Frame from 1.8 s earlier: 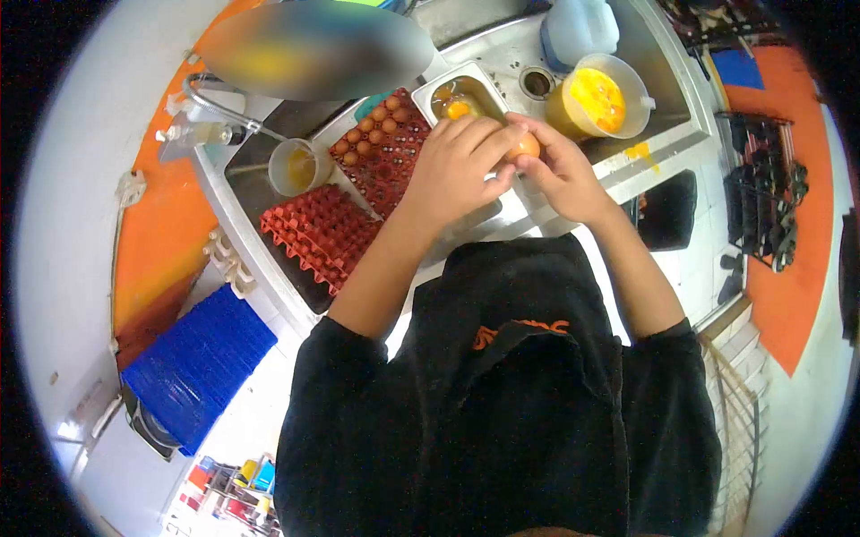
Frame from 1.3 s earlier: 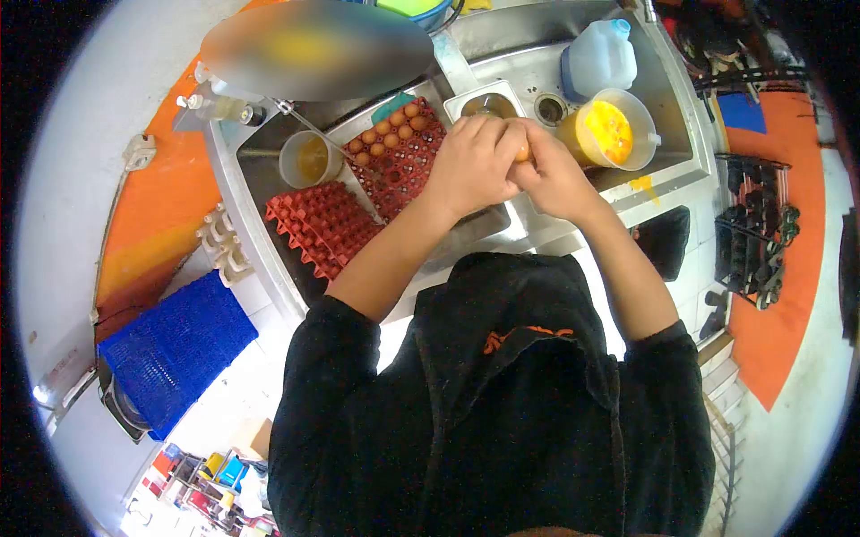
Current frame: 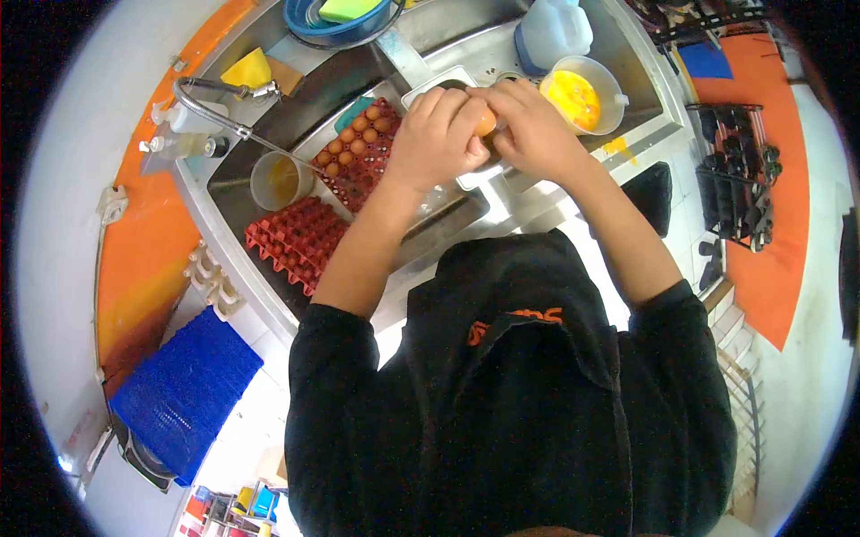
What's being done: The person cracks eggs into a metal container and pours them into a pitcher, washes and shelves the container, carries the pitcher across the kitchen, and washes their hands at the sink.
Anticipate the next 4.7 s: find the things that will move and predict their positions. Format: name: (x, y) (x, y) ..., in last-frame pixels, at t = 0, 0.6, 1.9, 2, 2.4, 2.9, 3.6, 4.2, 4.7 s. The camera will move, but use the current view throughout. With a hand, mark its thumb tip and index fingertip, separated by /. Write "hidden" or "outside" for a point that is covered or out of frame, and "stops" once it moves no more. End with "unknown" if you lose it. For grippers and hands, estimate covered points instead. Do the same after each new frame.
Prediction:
brown egg: (484, 122) (677, 192) hidden hidden hidden hidden hidden hidden hidden
rectangular steel container: (450, 91) (450, 91) (617, 92) (613, 93) (619, 77) (424, 101) (249, 189) (252, 164) (231, 164)
green sponge: (349, 8) (349, 8) (349, 8) (349, 8) (349, 8) (349, 8) (334, 9) outside (327, 53)
left hand: (478, 137)/(482, 101) (345, 167)/(342, 166) (336, 181)/(339, 180) (337, 183)/(338, 181) (343, 183)/(344, 182) (323, 141)/(334, 158) (316, 180)/(317, 183) (321, 162)/(328, 167) (319, 165)/(324, 172)
right hand: (500, 130)/(478, 93) (682, 202)/(663, 195) (611, 87)/(619, 86) (610, 81)/(613, 84) (601, 92)/(606, 98) (548, 86)/(546, 65) (319, 16)/(302, 6) (301, 20)/outside (331, 172)/(324, 156)

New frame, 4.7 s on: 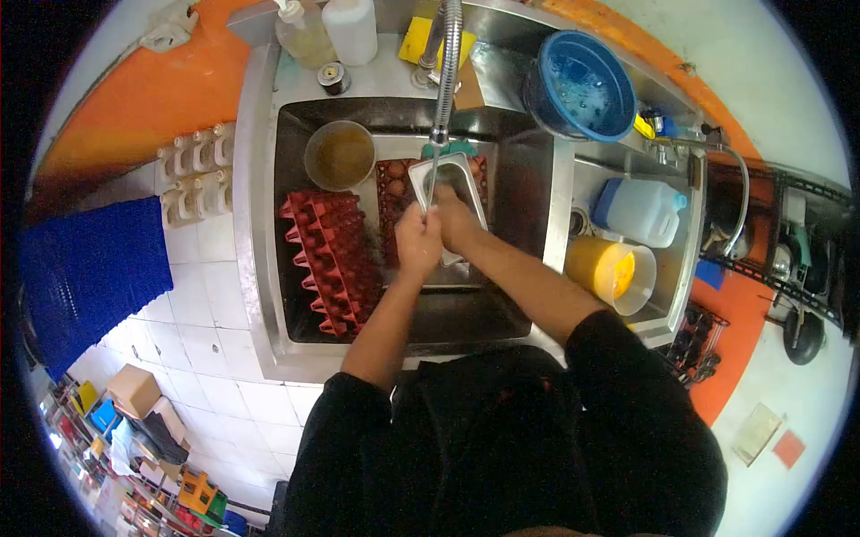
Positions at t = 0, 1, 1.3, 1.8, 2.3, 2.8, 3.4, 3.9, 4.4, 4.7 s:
rectangular steel container: (450, 192) (449, 233) (413, 184) (426, 188) (435, 212) (434, 232) (418, 230) (417, 215) (419, 225) (423, 224)
green sponge: (532, 118) (407, 174) (430, 215) (434, 188) (574, 75) stops
left hand: (436, 207)/(431, 214) (433, 211)/(437, 208) (404, 196)/(407, 207) (406, 191)/(417, 196) (415, 205)/(411, 221) (416, 221)/(411, 236) (402, 224)/(400, 238) (398, 216)/(404, 215) (430, 196)/(453, 190) (413, 203)/(435, 195)
right hand: (430, 215)/(429, 190) (433, 172)/(418, 157) (438, 215)/(430, 207) (419, 182)/(419, 176) (622, 79)/(644, 71) (414, 153)/(402, 154) (415, 117)/(410, 119) (449, 198)/(442, 172) (417, 229)/(407, 199) (411, 194)/(405, 177)

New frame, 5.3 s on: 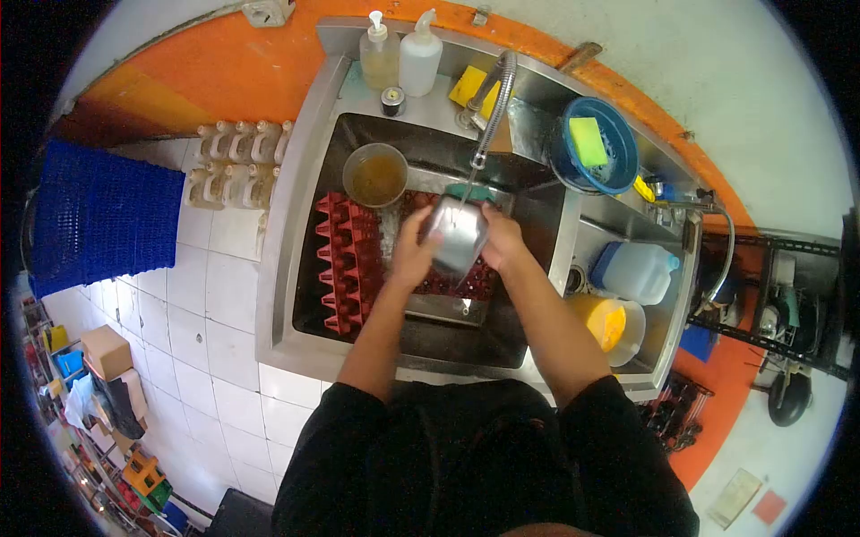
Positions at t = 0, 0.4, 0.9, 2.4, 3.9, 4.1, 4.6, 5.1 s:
rectangular steel container: (456, 236) (458, 229) (444, 229) (431, 222) (449, 259) (446, 263) (412, 220) (673, 466)
left hand: (435, 233)/(419, 209) (469, 250)/(450, 209) (413, 221)/(446, 223) (441, 193)/(463, 200) (426, 261)/(413, 241) (430, 265)/(423, 266) (420, 266)/(407, 275) (659, 471)/(644, 470)
right hand: (482, 206)/(474, 205) (456, 216)/(455, 213) (427, 279)/(426, 252) (450, 246)/(456, 236) (468, 270)/(475, 255) (468, 274)/(476, 263) (589, 395)/(600, 387) outside

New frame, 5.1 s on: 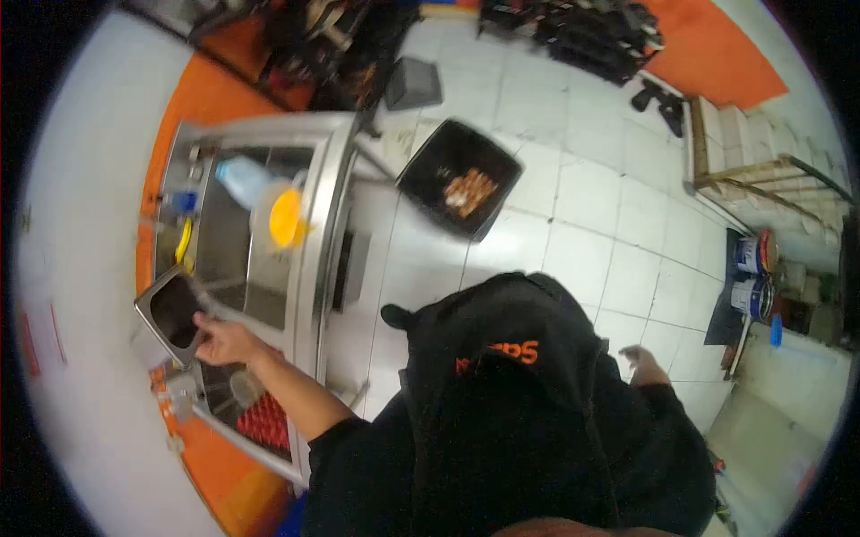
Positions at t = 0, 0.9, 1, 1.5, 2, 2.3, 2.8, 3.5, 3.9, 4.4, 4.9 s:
rectangular steel container: (176, 313) (496, 1) outside outside outside outside hidden hidden hidden hidden hidden
left hand: (195, 315)/(207, 329) (479, 17)/(479, 16) (446, 25)/(445, 27) (448, 172)/(455, 184) (562, 157)/(573, 163) (576, 176)/(585, 180) (660, 150)/(668, 150) (651, 297)/(653, 299) (638, 319)/(638, 317) (479, 436)/(477, 437) (250, 278)/(246, 282)
right hand: (622, 354)/(621, 351) outside outside outside outside outside (176, 0)/outside (496, 219)/(474, 232) (437, 192)/(431, 193) (286, 159)/(285, 155) (288, 194)/(300, 187)

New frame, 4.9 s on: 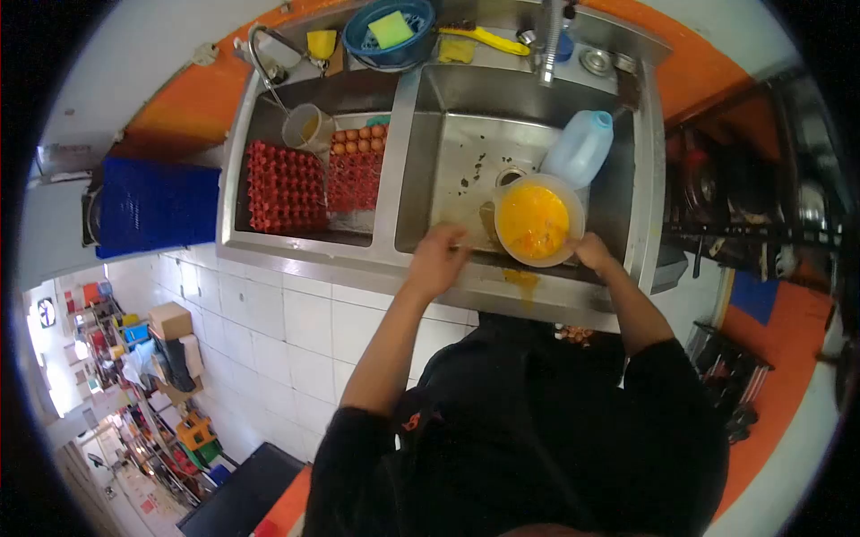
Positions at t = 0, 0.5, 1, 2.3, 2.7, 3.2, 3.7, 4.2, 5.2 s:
clear plastic pitcher of eggs: (537, 220) (534, 209) (314, 195) (114, 342) (102, 335) (90, 321) (90, 327) (99, 335) (111, 345)
left hand: (465, 247)/(457, 229) (493, 209)/(488, 196) (254, 187)/(268, 171) (280, 454)/(289, 457) (187, 403)/(191, 406) (181, 389)/(185, 392) (156, 375)/(158, 375) (147, 368)/(149, 368) (130, 303)/(130, 303)
right hand: (566, 239)/(571, 247) (572, 237)/(569, 239) (457, 222)/(465, 175) (102, 334)/(103, 333) (91, 326)/(92, 326) (83, 313)/(83, 312) (82, 318)/(83, 317) (93, 330)/(93, 328) (116, 332)/(117, 327)

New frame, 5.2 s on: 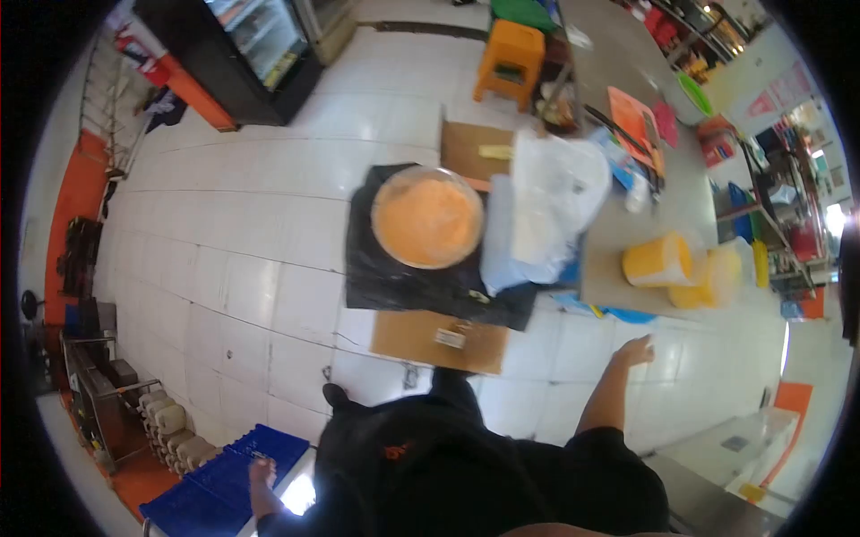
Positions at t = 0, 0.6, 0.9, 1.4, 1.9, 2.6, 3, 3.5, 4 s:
left hand: (266, 455)/(269, 456) (211, 409)/(215, 410) (185, 411)/(187, 412) (215, 399)/(225, 398) (110, 380)/(114, 384) (93, 391)/(94, 392) (72, 410)/(73, 412) (85, 420)/(86, 420) (94, 429)/(93, 426)
right hand: (652, 335)/(650, 345) (288, 311)/(290, 305) (305, 282)/(310, 277) (119, 259)/(120, 255) (141, 243)/(141, 239) (76, 312)/(77, 311) (76, 322)/(76, 322) (62, 367)/(62, 368) (77, 393)/(77, 394)

